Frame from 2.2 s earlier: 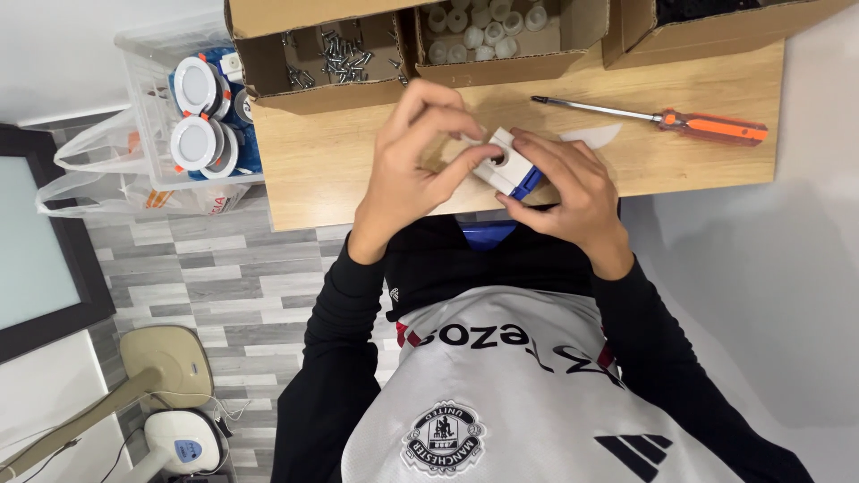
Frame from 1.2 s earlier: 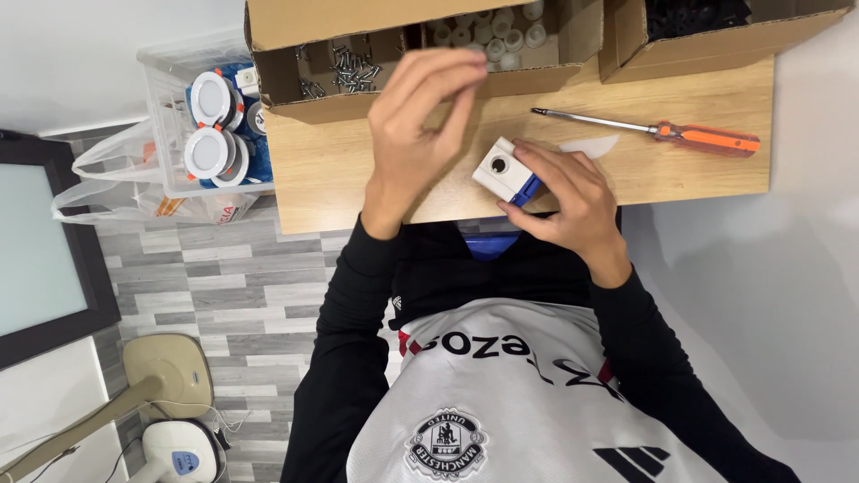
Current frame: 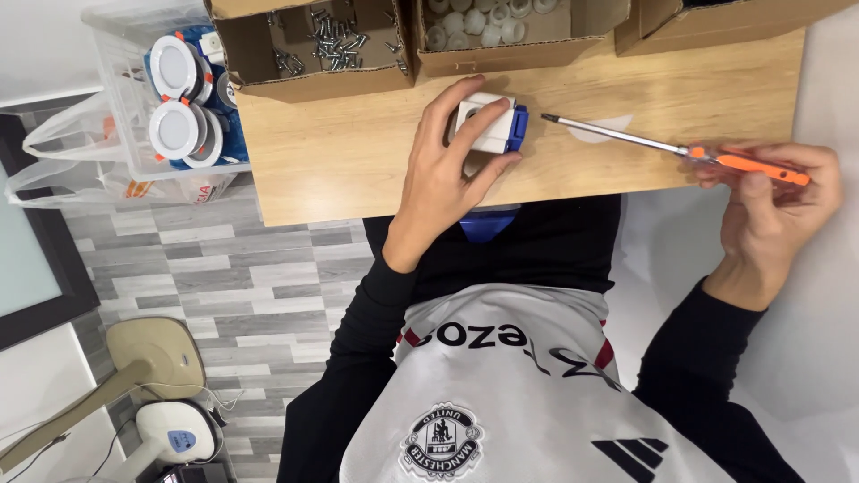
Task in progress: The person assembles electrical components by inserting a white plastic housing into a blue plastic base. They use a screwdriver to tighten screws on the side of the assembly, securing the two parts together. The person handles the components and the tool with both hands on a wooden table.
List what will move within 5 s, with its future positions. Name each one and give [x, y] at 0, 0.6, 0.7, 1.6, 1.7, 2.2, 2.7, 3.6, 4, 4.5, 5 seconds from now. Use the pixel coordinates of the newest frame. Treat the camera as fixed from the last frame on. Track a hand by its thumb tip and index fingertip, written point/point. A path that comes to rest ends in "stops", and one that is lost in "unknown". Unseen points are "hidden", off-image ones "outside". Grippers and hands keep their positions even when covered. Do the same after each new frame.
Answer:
orange-handled screwdriver: [676, 149] [653, 160] [654, 156] [651, 159] [651, 159] [647, 158] [639, 167] [638, 166] [637, 167] [639, 163] [642, 161]
right hand: [751, 169]/[764, 157] [746, 162]/[749, 153] [750, 162]/[753, 152] [745, 156]/[739, 151] [745, 155]/[739, 152] [741, 157]/[736, 153] [704, 161]/[696, 169] [689, 179]/[703, 164] [700, 161]/[690, 162] [694, 168]/[687, 153] [672, 184]/[704, 162]

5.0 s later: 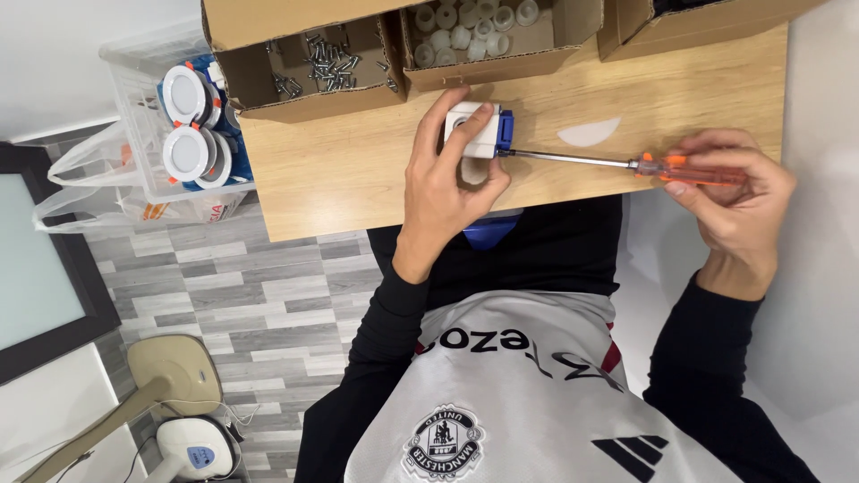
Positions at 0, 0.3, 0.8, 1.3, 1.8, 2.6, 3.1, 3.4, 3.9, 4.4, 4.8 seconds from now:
right hand: [664, 185]/[693, 161] [679, 166]/[683, 157] [686, 160]/[673, 158] [667, 186]/[696, 160] [666, 189]/[697, 168] [694, 169]/[684, 148] [670, 186]/[696, 165] [677, 176]/[688, 162] [686, 166]/[688, 160] [686, 184]/[693, 153] [696, 191]/[704, 170]

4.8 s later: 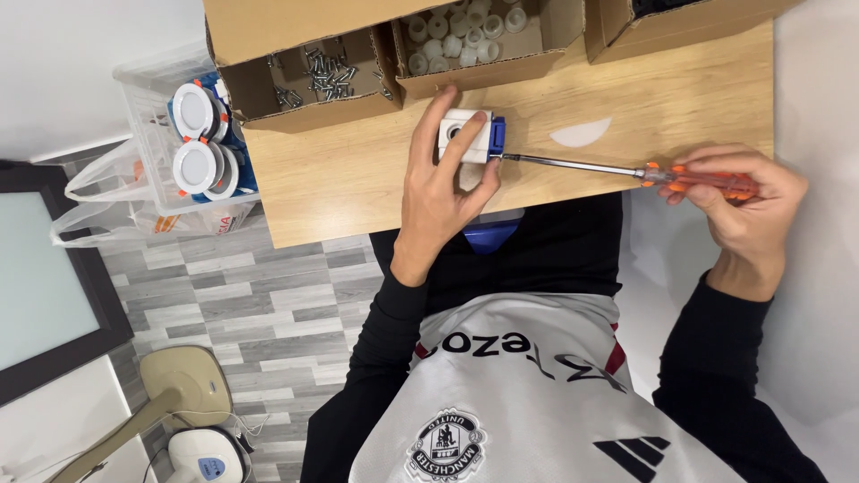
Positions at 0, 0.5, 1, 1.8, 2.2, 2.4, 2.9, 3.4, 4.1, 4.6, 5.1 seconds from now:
white and blue plastic socket housing: [471, 137] [470, 140] [470, 140] [472, 159] stops
orange-handled screwdriver: [632, 172] [649, 166] [654, 148] [652, 168] [639, 168] [634, 169] [626, 175] [622, 178] [622, 177] [621, 183] [620, 185]
left hand: [492, 152]/[483, 115] [467, 146]/[460, 130] [382, 109]/[371, 111] [506, 181]/[474, 151] [506, 182]/[488, 147] [507, 183]/[492, 147] stops
right hand: [688, 187]/[695, 166] [710, 182]/[718, 163] [746, 159]/[746, 147] [758, 160]/[751, 157] [737, 160]/[735, 158] [729, 160]/[725, 157] [701, 160]/[688, 168] [672, 190]/[691, 181] [677, 187]/[692, 166] [669, 185]/[677, 170] [676, 175]/[672, 171]

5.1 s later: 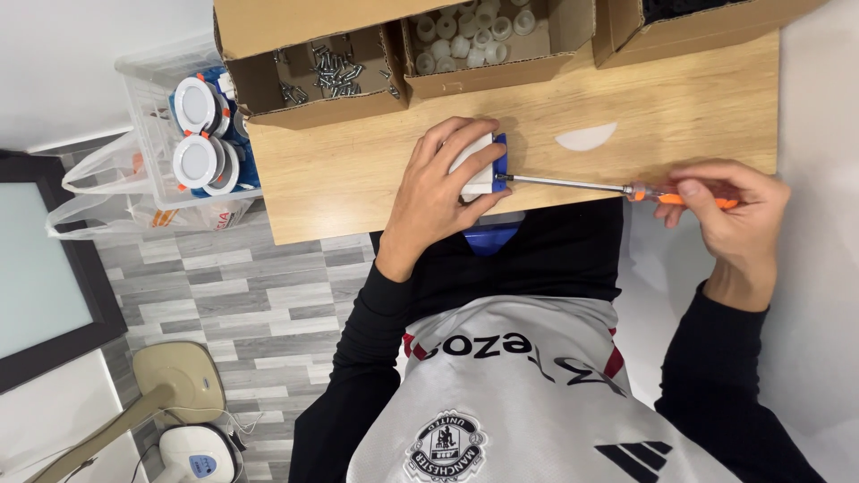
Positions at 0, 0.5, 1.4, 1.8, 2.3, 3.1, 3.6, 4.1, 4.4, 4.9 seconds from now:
orange-handled screwdriver: [624, 189] [624, 185] [625, 186] [623, 186] [624, 185] [625, 179] [631, 178] [636, 177] [645, 175] [654, 161]
left hand: [513, 186]/[501, 150] [513, 186]/[509, 147] [501, 180]/[507, 150] [494, 175]/[508, 149] [491, 178]/[507, 148] [495, 175]/[509, 149] [504, 174]/[513, 151] [500, 175]/[502, 169] [390, 117]/[387, 112] [470, 156]/[454, 127]
right hand: [680, 180]/[676, 176] [677, 189]/[676, 168] [674, 195]/[688, 181] [684, 180]/[678, 176] [675, 189]/[678, 167] [675, 191]/[690, 180] [697, 186]/[694, 175] [709, 195]/[704, 183] [717, 198]/[713, 185] [725, 197]/[726, 183]

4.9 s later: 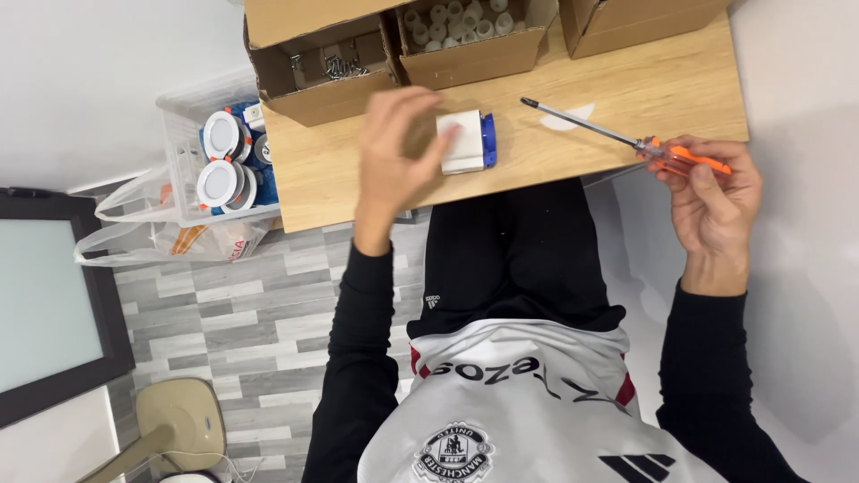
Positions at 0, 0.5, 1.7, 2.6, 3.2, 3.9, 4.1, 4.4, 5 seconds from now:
orange-handled screwdriver: [629, 141] [626, 157] [619, 167] [615, 178] stops
left hand: [456, 127]/[441, 102] [505, 161]/[481, 119] [495, 160]/[486, 145] [490, 159]/[491, 144] [493, 160]/[493, 144] stops
right hand: [697, 166]/[697, 154] [714, 159]/[715, 153] [706, 164]/[709, 158] [698, 168]/[686, 168] [699, 163]/[686, 165] [665, 168]/[660, 173] [659, 172]/[660, 166] [648, 190]/[668, 176] [658, 179]/[673, 156]

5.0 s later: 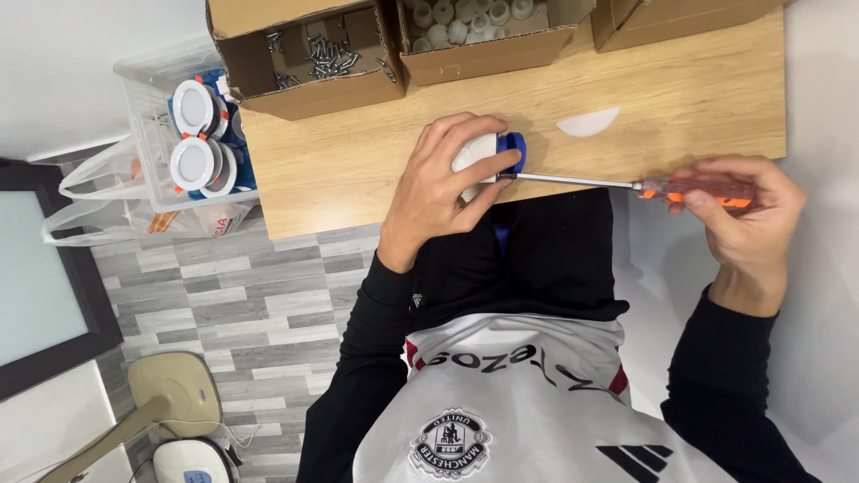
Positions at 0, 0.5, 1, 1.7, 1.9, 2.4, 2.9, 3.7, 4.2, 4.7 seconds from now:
right hand: [684, 194]/[703, 169] [693, 179]/[690, 173] [700, 176]/[684, 176] [691, 189]/[691, 176] [681, 198]/[703, 180] [682, 194]/[698, 180] [692, 188]/[693, 175] [683, 194]/[702, 178] [697, 186]/[692, 175] [696, 206]/[714, 199]

